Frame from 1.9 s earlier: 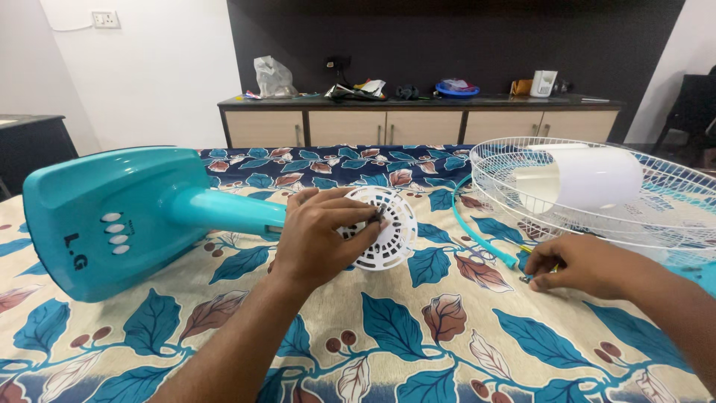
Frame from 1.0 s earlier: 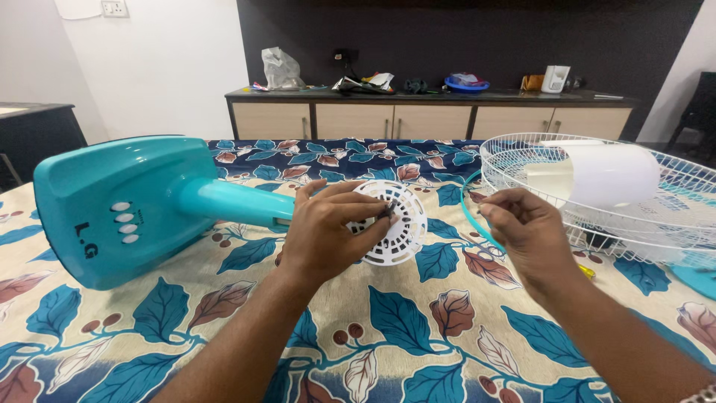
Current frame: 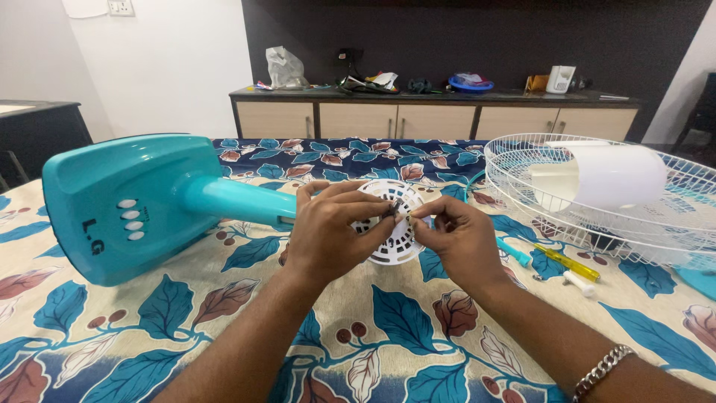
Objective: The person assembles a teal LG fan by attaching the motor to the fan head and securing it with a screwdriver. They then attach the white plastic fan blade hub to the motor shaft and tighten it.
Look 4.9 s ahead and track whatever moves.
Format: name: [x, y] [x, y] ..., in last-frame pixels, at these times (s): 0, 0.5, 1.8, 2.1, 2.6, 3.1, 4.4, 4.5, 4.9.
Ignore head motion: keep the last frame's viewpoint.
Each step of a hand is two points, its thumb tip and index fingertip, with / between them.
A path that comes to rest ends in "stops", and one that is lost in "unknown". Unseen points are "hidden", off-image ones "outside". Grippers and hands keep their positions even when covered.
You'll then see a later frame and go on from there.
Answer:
right hand: [415, 226]/[415, 217] [411, 229]/[414, 218] [404, 235]/[410, 221] [408, 233]/[414, 224] [409, 233]/[414, 223] [412, 232]/[412, 217] [381, 288]/[414, 184] [381, 285]/[413, 186] [383, 281]/[413, 183]

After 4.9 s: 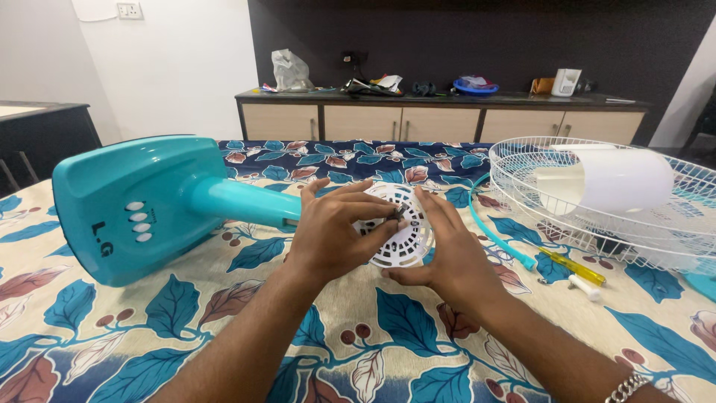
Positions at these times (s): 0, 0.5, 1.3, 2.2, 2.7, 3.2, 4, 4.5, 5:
right hand: [388, 282]/[419, 185] [389, 280]/[419, 185] [400, 250]/[419, 195] [413, 235]/[415, 219] [412, 233]/[420, 224] [412, 231]/[421, 222] [415, 231]/[420, 224] [418, 231]/[429, 221] [595, 284]/[607, 275]

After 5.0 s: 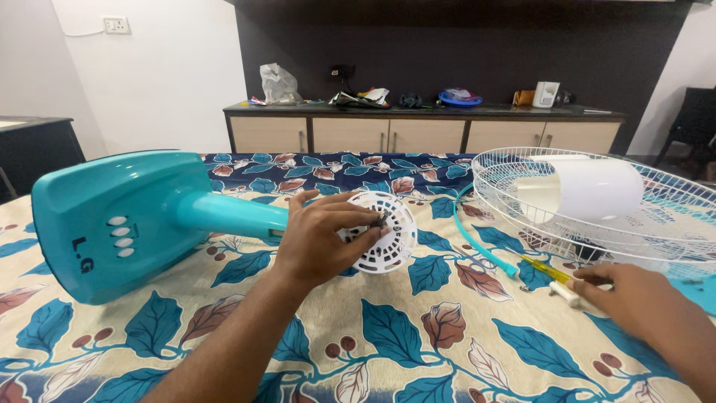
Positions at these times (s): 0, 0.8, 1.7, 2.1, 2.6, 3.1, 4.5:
yellow screwdriver: [552, 272] [487, 167] [442, 207] [441, 204] [446, 203] [432, 206] [421, 205]
right hand: [575, 287]/[586, 278] [522, 148]/[514, 139] [435, 198]/[447, 191] [432, 197]/[443, 189] [435, 197]/[448, 189] [408, 204]/[434, 178] [420, 214]/[413, 182]

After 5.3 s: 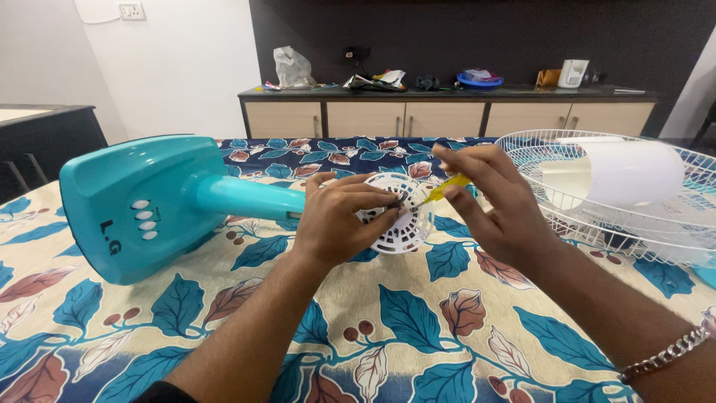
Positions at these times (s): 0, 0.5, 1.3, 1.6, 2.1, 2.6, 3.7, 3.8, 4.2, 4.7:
yellow screwdriver: [445, 188] [439, 181] [440, 180] [441, 188] [436, 193] [435, 189] [442, 181] [439, 186] [428, 187] [428, 189]
right hand: [445, 194]/[437, 159] [445, 191]/[436, 150] [437, 195]/[431, 149] [435, 198]/[431, 167] [426, 213]/[423, 179] [440, 194]/[429, 170] [445, 190]/[437, 145] [445, 196]/[434, 155] [421, 200]/[427, 168] [432, 197]/[426, 168]

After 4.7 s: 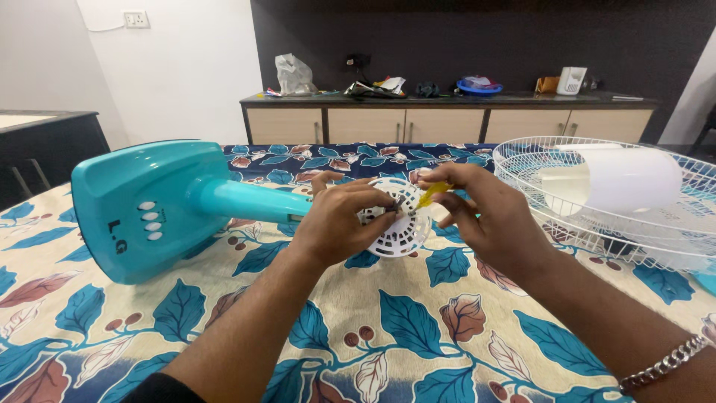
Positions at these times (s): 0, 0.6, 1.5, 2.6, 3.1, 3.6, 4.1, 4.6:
teal LG fan body with motor: [218, 200] [221, 199] [218, 200] [224, 198] [221, 199] [222, 199] [220, 198] [198, 213]
yellow screwdriver: [431, 194] [434, 192] [461, 183] [437, 214] [439, 221] [439, 224] [438, 219] [443, 219]
left hand: [391, 218]/[393, 211] [389, 219]/[393, 214] [389, 218]/[392, 212] [365, 259]/[361, 185] [364, 263]/[354, 196] [366, 261]/[361, 186] [321, 240]/[335, 194] [326, 251]/[331, 193]
right hand: [435, 202]/[429, 173] [437, 201]/[429, 169] [461, 175]/[459, 157] [394, 261]/[421, 184] [397, 267]/[418, 189] [397, 265]/[421, 189] [396, 265]/[423, 190] [403, 264]/[424, 188]

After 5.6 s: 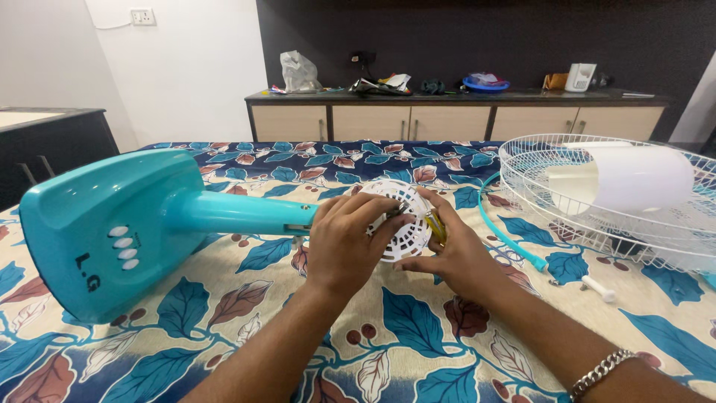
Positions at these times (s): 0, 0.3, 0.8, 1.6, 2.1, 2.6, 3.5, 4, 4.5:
yellow screwdriver: [435, 226] [437, 227] [441, 229] [467, 263] stops
small metal screw: [553, 282] [553, 282] [553, 282] [554, 283] [554, 284] [548, 250] [386, 199] hidden hidden
right hand: [400, 269]/[417, 192] [400, 269]/[416, 191] [406, 255]/[423, 188] [479, 255]/[484, 243] [555, 292]/[562, 284] [547, 259]/[554, 254] [396, 198]/[392, 196] stops

